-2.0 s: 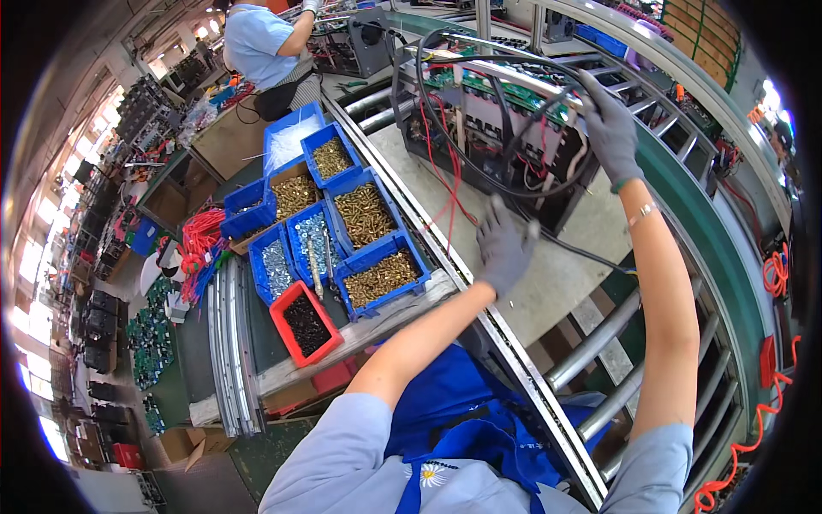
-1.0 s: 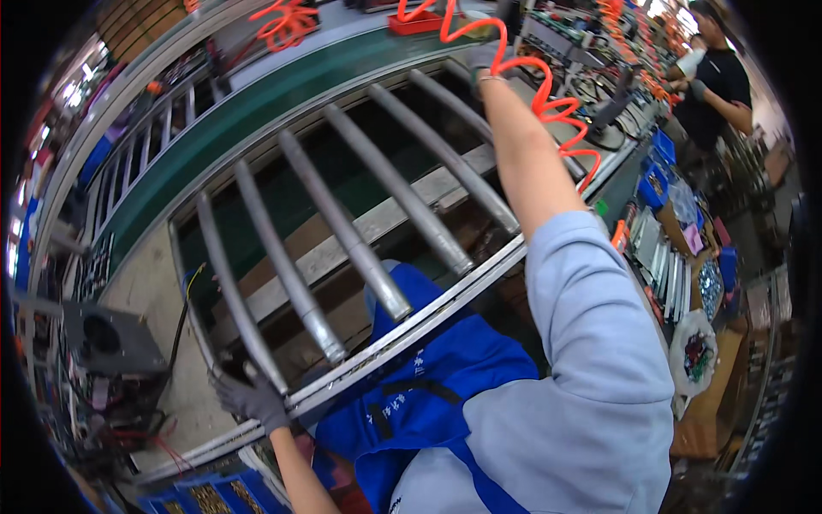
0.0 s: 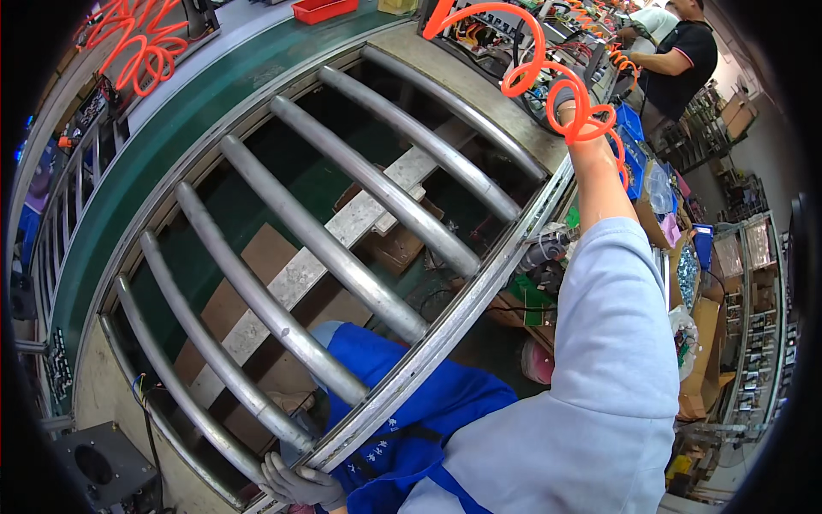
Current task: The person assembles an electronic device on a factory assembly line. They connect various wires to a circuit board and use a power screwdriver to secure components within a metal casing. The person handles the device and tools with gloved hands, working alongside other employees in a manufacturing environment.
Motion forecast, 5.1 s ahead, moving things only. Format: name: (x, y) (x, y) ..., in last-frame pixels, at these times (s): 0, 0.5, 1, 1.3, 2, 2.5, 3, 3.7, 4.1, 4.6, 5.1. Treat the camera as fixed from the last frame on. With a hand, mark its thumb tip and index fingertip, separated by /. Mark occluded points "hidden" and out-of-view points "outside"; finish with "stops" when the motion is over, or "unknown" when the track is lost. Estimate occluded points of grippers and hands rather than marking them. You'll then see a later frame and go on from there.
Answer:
open welder chassis with green circuit board: (514, 45) (502, 39) (459, 60) (445, 79) (372, 126) (225, 304) (155, 395) (147, 421) (145, 380) (144, 400) (187, 418)
beige pallet board: (482, 80) (476, 82) (449, 128) (420, 154) (337, 224) (292, 309) (279, 408) stops
left hand: (300, 466)/(270, 456) (299, 465)/(276, 453) (303, 455)/(279, 448) (301, 458)/(271, 454) (392, 349)/(321, 321) (313, 366)/(284, 355) (207, 486)/(189, 450) (252, 465)/(211, 508) (269, 407)/(247, 462) (215, 477)/(210, 480) (215, 485)/(211, 484)
right hand: (559, 101)/(571, 99) (545, 109)/(557, 107) (494, 108)/(508, 96) (540, 12)/(531, 15) (528, 55)/(510, 53) (356, 321)/(301, 175) (217, 492)/(135, 449) (107, 163)/(122, 157) (91, 167)/(86, 154) (133, 188)/(137, 156) (234, 256)/(218, 194)

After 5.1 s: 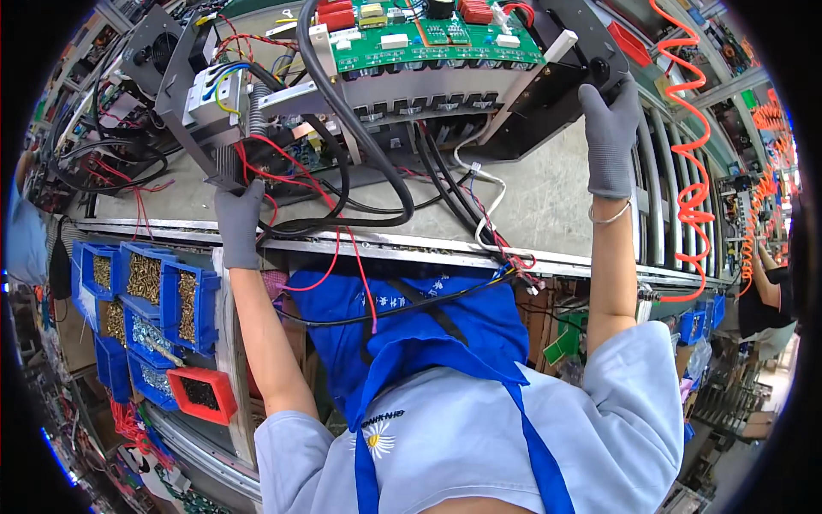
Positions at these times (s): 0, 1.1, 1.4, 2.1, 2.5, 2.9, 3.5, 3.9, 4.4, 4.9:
black double cable with white connector: (447, 186) (457, 208) (451, 180) (514, 178) (503, 146) (485, 103) (491, 70) (480, 63) (459, 54) (469, 63)
long black power cord: (385, 173) (385, 173) (385, 173) (385, 173) (385, 173) (369, 133) (206, 164) (217, 138) (196, 162) (206, 148)
left hand: (257, 182)/(249, 180) (479, 203)/(486, 210) (502, 313)/(492, 299) (523, 249)/(503, 182) (549, 198)/(544, 162) (327, 16)/outside unknown
right hand: (585, 87)/(602, 66) (503, 224)/(498, 192) (485, 277)/(456, 255) (537, 116)/(504, 147) (455, 189)/(446, 146) (399, 3)/(388, 1) outside outside outside/(363, 3) (383, 10)/(396, 6)

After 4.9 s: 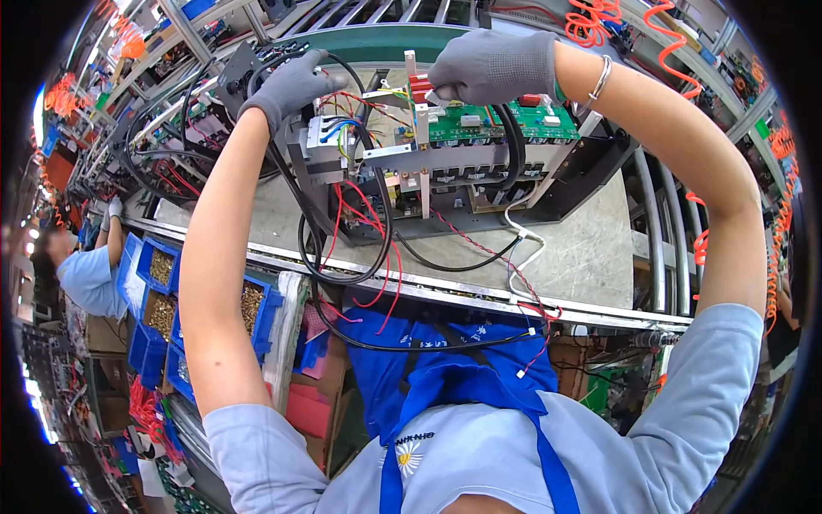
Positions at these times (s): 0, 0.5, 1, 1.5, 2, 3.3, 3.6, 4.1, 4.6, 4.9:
long black power cord: (289, 180) (287, 181) (294, 172) (306, 176) (296, 181) (315, 202) stops
twisted red and black wire: (501, 257) (501, 257) (501, 257) (501, 257) (501, 257) (486, 253) (524, 257) (452, 275) (475, 257) (475, 257)
thin black sleeved cable: (456, 269) (456, 269) (456, 269) (456, 269) (456, 269) (456, 269) (445, 279) (426, 297) (421, 294) (407, 281)
left hand: (344, 79)/(324, 55) (348, 84)/(328, 61) (349, 85)/(335, 67) (354, 85)/(340, 70) (346, 94)/(331, 74) (451, 254)/(470, 234) (502, 262)/(496, 243) (535, 319)/(532, 302) (430, 311)/(425, 301) (411, 285)/(403, 276)
right hand: (449, 88)/(458, 85) (443, 95)/(444, 95) (462, 110)/(458, 102) (469, 106)/(464, 100) (455, 107)/(452, 104) (512, 279)/(496, 271) (509, 299)/(497, 284) (594, 273)/(555, 259) (441, 308)/(441, 306) (420, 277)/(418, 273)

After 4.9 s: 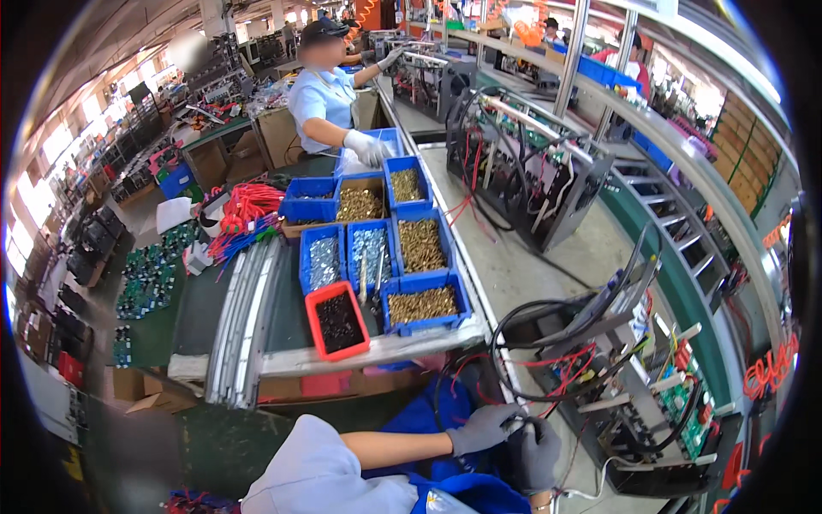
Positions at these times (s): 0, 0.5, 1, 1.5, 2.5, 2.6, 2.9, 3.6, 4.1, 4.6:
thin black sleeved cable: (529, 421) (534, 424) (528, 428) (531, 447) (525, 438) (525, 437) (524, 439) (524, 431) (522, 438) (527, 446)
left hand: (519, 423)/(522, 412) (524, 426)/(529, 418) (522, 426)/(527, 418) (522, 452)/(528, 446) (518, 442)/(522, 444) (518, 442)/(522, 444) (519, 442)/(523, 446) (517, 438)/(521, 435) (508, 438)/(512, 438) (525, 449)/(529, 454)
right hand: (531, 426)/(531, 422) (529, 428)/(532, 425) (529, 429)/(531, 425) (525, 458)/(527, 455) (528, 444)/(527, 448) (529, 443)/(527, 448) (528, 444)/(528, 449) (526, 443)/(526, 448) (514, 448)/(516, 449) (531, 466)/(535, 464)

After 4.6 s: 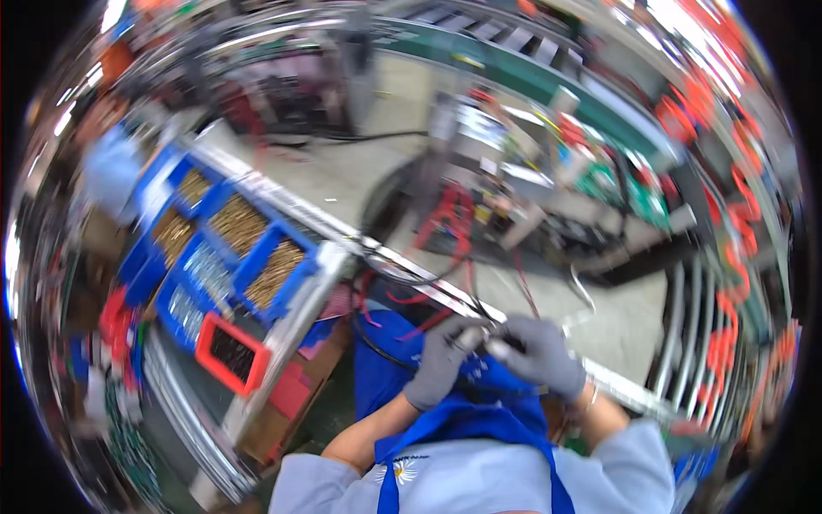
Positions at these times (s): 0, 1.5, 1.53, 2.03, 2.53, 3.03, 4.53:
twisted red and black wire: (527, 289) (635, 265) (635, 265) (646, 273) (625, 269) (622, 272) (638, 276)
left hand: (477, 332)/(487, 330) (474, 344)/(481, 344) (474, 344)/(482, 343) (485, 351)/(491, 348) (479, 344)/(486, 345) (475, 347)/(482, 347) (476, 309)/(476, 298)
right hand: (494, 347)/(499, 340) (669, 198)/(669, 205) (669, 198)/(669, 204) (678, 213)/(669, 200) (669, 192)/(666, 190) (668, 191)/(665, 200) (667, 189)/(673, 192)

